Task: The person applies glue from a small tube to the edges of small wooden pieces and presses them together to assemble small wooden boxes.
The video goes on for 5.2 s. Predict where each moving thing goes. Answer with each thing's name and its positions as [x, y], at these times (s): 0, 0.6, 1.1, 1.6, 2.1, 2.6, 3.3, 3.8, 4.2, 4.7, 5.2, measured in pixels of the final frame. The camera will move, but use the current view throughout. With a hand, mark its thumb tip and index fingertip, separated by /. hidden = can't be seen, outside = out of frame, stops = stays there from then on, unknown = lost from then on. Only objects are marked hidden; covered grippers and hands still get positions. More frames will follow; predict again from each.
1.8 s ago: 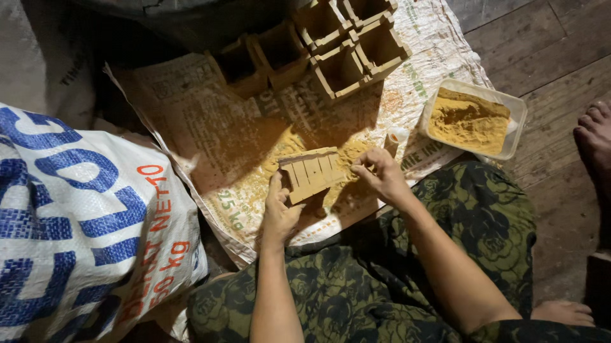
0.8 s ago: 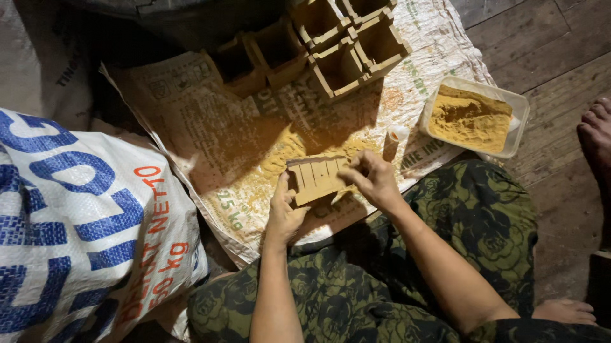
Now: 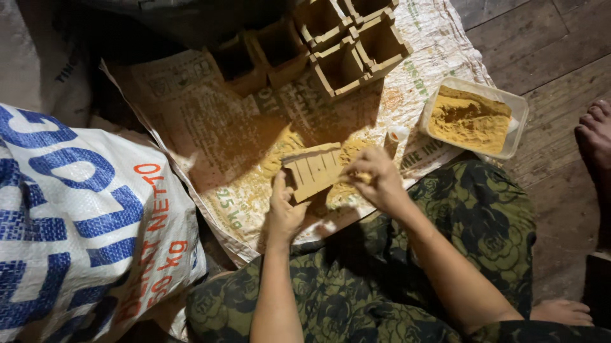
small grooved wooden box: [314, 171] [326, 180] [324, 180] [323, 176] [309, 168] [316, 167] [316, 166] [316, 166] [317, 165] [309, 167] [308, 165]
small glue bottle with white nozzle: [392, 141] [392, 141] [392, 141] [392, 141] [392, 141] [392, 141] [392, 141] [392, 141] [392, 141] [392, 141] [381, 153]
left hand: [310, 202]/[284, 169] [314, 208]/[303, 170] [314, 209]/[302, 172] [324, 204]/[301, 159] [308, 196]/[280, 169] [309, 194]/[284, 170] [310, 199]/[285, 168] [306, 193]/[287, 166] [302, 202]/[284, 170] [309, 194]/[279, 173] [308, 195]/[278, 176]
right hand: [341, 181]/[344, 176] [331, 200]/[340, 160] [324, 199]/[340, 158] [359, 157]/[367, 151] [357, 180]/[359, 182] [324, 197]/[311, 189] [329, 190]/[317, 183] [316, 200]/[305, 201] [313, 198]/[302, 191] [389, 154]/[416, 145] [373, 152]/[376, 144]

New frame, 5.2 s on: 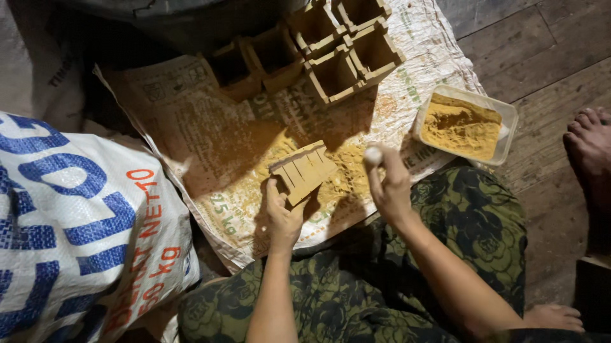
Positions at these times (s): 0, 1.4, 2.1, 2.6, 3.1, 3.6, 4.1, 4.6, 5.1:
small grooved wooden box: [303, 171] [303, 172] [302, 171] [302, 172] [302, 172] [302, 172] [296, 173] [241, 167] [250, 179]
small glue bottle with white nozzle: [374, 160] [315, 217] [317, 214] [325, 205] [333, 197] [341, 192] [361, 174] [391, 148] [385, 147]
left hand: [302, 202]/[272, 182] [304, 203]/[272, 179] [298, 200]/[270, 177] [304, 200]/[272, 177] [303, 200]/[270, 180] [301, 201]/[271, 180] [303, 200]/[267, 183] [254, 184]/[239, 182] [223, 191]/[230, 189]
right hand: [367, 159]/[369, 151] [316, 213]/[312, 209] [319, 210]/[313, 207] [330, 204]/[324, 200] [337, 196]/[331, 192] [345, 192]/[341, 187] [362, 176]/[366, 171] [386, 151]/[396, 142] [390, 148]/[395, 134]

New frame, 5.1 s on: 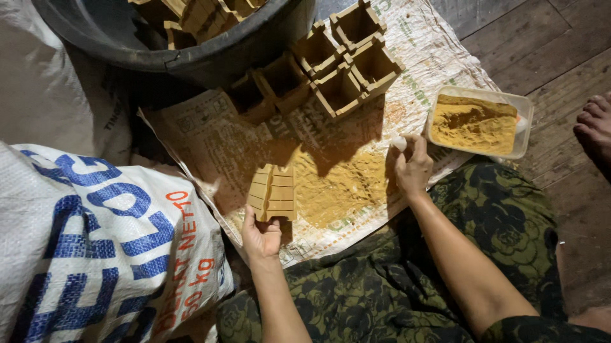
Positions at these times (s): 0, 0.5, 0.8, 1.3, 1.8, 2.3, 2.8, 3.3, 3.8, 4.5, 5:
small grooved wooden box: [272, 192] [306, 192] [310, 188] [253, 194] [264, 192] [289, 189] [301, 190] [308, 191] stops
left hand: [249, 205]/[256, 204] [282, 190]/[291, 192] [303, 214]/[295, 207] [245, 206]/[242, 200] [258, 199]/[260, 202] [277, 192]/[280, 188] [282, 196]/[276, 183] [287, 202]/[280, 188] [291, 199]/[282, 186] [287, 200]/[279, 188] [288, 195]/[279, 185]
right hand: [402, 152]/[405, 137] [324, 204]/[323, 167] [331, 189]/[331, 175] [294, 221]/[291, 192] [332, 183]/[334, 158] [349, 175]/[352, 173] [329, 195]/[328, 177] [332, 198]/[330, 183] [331, 204]/[338, 184] [331, 204]/[338, 183] [326, 207]/[338, 179]

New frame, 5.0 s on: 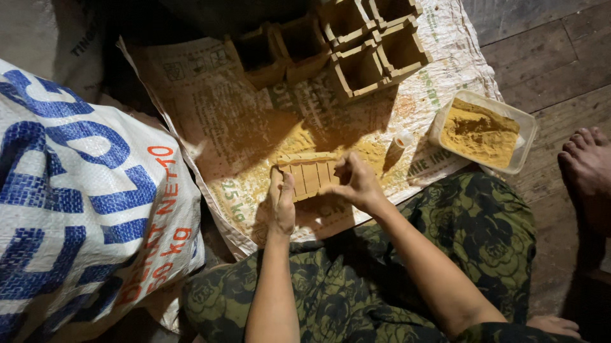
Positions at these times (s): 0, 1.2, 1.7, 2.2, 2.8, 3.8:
small grooved wooden box: [308, 176] [299, 167] [301, 167] [300, 167] [309, 164] [315, 167]
left hand: [288, 174]/[276, 162] [279, 176]/[276, 170] [267, 189]/[270, 179] [274, 188]/[270, 179] [281, 174]/[274, 168] [274, 189]/[274, 170]
right hand: [322, 194]/[340, 167] [305, 196]/[307, 177] [311, 196]/[314, 176] [315, 202]/[318, 191] [341, 169]/[348, 173] [309, 205]/[307, 189]

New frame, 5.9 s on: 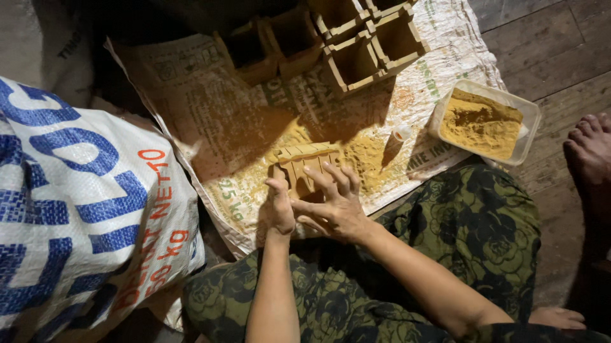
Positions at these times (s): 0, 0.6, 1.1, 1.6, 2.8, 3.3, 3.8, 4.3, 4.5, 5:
small grooved wooden box: [308, 168] [288, 164] [292, 166] [311, 174] [307, 173] [306, 171] [312, 176] [310, 175] [312, 175] [300, 169]
left hand: [269, 174]/[279, 163] [250, 176]/[257, 153] [252, 181]/[257, 163] [271, 180]/[276, 161] [267, 184]/[270, 163] [266, 179]/[267, 161] [279, 182]/[279, 163] [273, 185]/[280, 165] [277, 184]/[280, 163] [260, 181]/[267, 162]
right hand: [296, 216]/[291, 199] [358, 162]/[361, 157] [349, 179]/[352, 173] [336, 191]/[341, 179] [347, 167]/[347, 161] [351, 177]/[354, 172] [332, 193]/[344, 182] [338, 183]/[345, 173] [333, 181]/[343, 174] [323, 194]/[322, 178]

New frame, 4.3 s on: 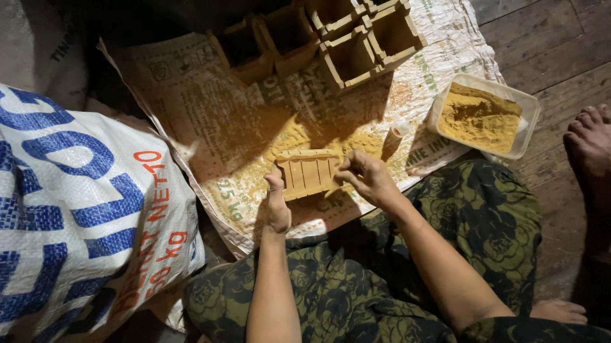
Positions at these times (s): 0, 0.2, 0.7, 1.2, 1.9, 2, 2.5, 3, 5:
small grooved wooden box: [308, 173] [310, 173] [298, 168] [297, 167] [303, 170] [305, 171] [306, 171] [297, 167] [290, 163]
left hand: [271, 185]/[277, 164] [275, 184]/[278, 162] [258, 181]/[264, 161] [257, 175]/[263, 159] [262, 184]/[265, 166] [265, 181]/[268, 162] [266, 178]/[270, 156] [264, 178]/[262, 157] [259, 183]/[257, 170]
right hand: [336, 181]/[343, 171] [331, 179]/[341, 172] [321, 192]/[319, 176] [325, 190]/[326, 188] [337, 176]/[341, 174] [335, 180]/[340, 174] [340, 165]/[341, 160] [346, 164]/[353, 163] [397, 139]/[397, 135]

